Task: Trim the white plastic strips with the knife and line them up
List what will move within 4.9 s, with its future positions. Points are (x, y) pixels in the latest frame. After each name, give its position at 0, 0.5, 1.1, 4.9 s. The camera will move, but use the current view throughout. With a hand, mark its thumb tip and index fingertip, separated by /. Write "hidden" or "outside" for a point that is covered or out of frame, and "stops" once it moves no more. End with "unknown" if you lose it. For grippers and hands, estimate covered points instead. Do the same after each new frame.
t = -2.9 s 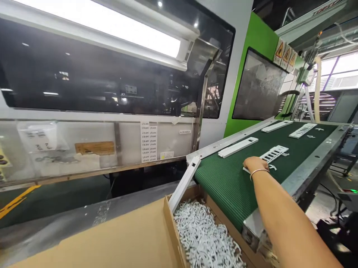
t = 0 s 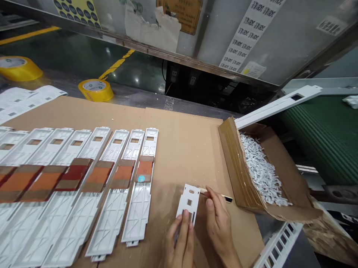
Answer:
white slotted plastic strip: (184, 227) outside outside hidden
white plastic strip with one square hole: (352, 101) (352, 101) (352, 101) (279, 111)
left hand: (180, 246)/(194, 223) (192, 243)/(191, 217) (202, 253)/(198, 227) unknown
right hand: (208, 200)/(204, 187) (215, 220)/(206, 227) (214, 235)/(203, 239) unknown

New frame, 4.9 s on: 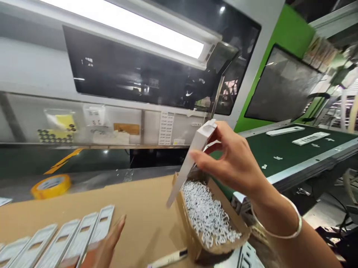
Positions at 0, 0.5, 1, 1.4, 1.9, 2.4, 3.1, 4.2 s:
utility knife: (167, 260) (165, 260) outside outside outside outside outside hidden
white plastic strip with one square hole: (189, 164) outside outside outside outside outside outside outside
right hand: (190, 151)/(201, 141) (147, 248)/(150, 237) outside outside unknown

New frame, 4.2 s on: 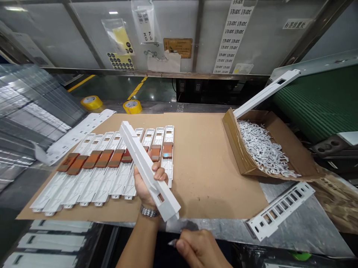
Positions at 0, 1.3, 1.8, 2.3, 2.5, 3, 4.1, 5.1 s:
utility knife: (187, 247) (208, 213) (227, 200) (236, 198) (209, 209) (205, 227) (200, 227) (209, 212)
white plastic strip with one square hole: (149, 171) (136, 166) (159, 181) (130, 181) (144, 167) (158, 163) (161, 164) (151, 163)
left hand: (140, 164)/(151, 152) (162, 171)/(150, 168) (158, 178)/(163, 174) unknown
right hand: (181, 236)/(188, 254) (204, 210)/(200, 193) (223, 197)/(219, 181) (219, 195)/(211, 194) (203, 204)/(193, 193) (199, 219)/(195, 226) (193, 218)/(196, 229) (206, 211)/(201, 195)

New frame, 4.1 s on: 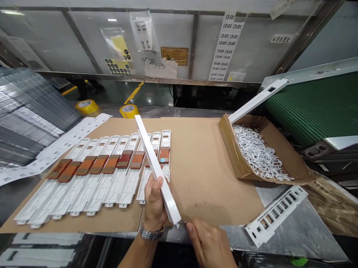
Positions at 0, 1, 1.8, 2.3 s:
utility knife: (197, 234) (205, 219) (200, 216) (200, 216)
white plastic strip with one square hole: (157, 170) (146, 170) (132, 171) (133, 170)
left hand: (163, 175)/(164, 172) (164, 177)/(153, 173) (168, 179)/(147, 175) (168, 179)/(147, 177)
right hand: (189, 225)/(192, 237) (203, 217)/(197, 201) (197, 213)/(194, 201) (197, 214)/(194, 202)

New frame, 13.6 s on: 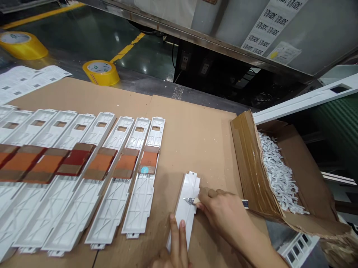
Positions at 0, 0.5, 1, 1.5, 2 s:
utility knife: (215, 203) (216, 191) (224, 210) outside (206, 251)
white plastic strip with one square hole: hidden (179, 231) (181, 233) (160, 245) outside
right hand: (201, 201)/(206, 205) (203, 196)/(207, 197) (217, 204)/(210, 193) outside/(199, 252) (203, 252)/(198, 234)

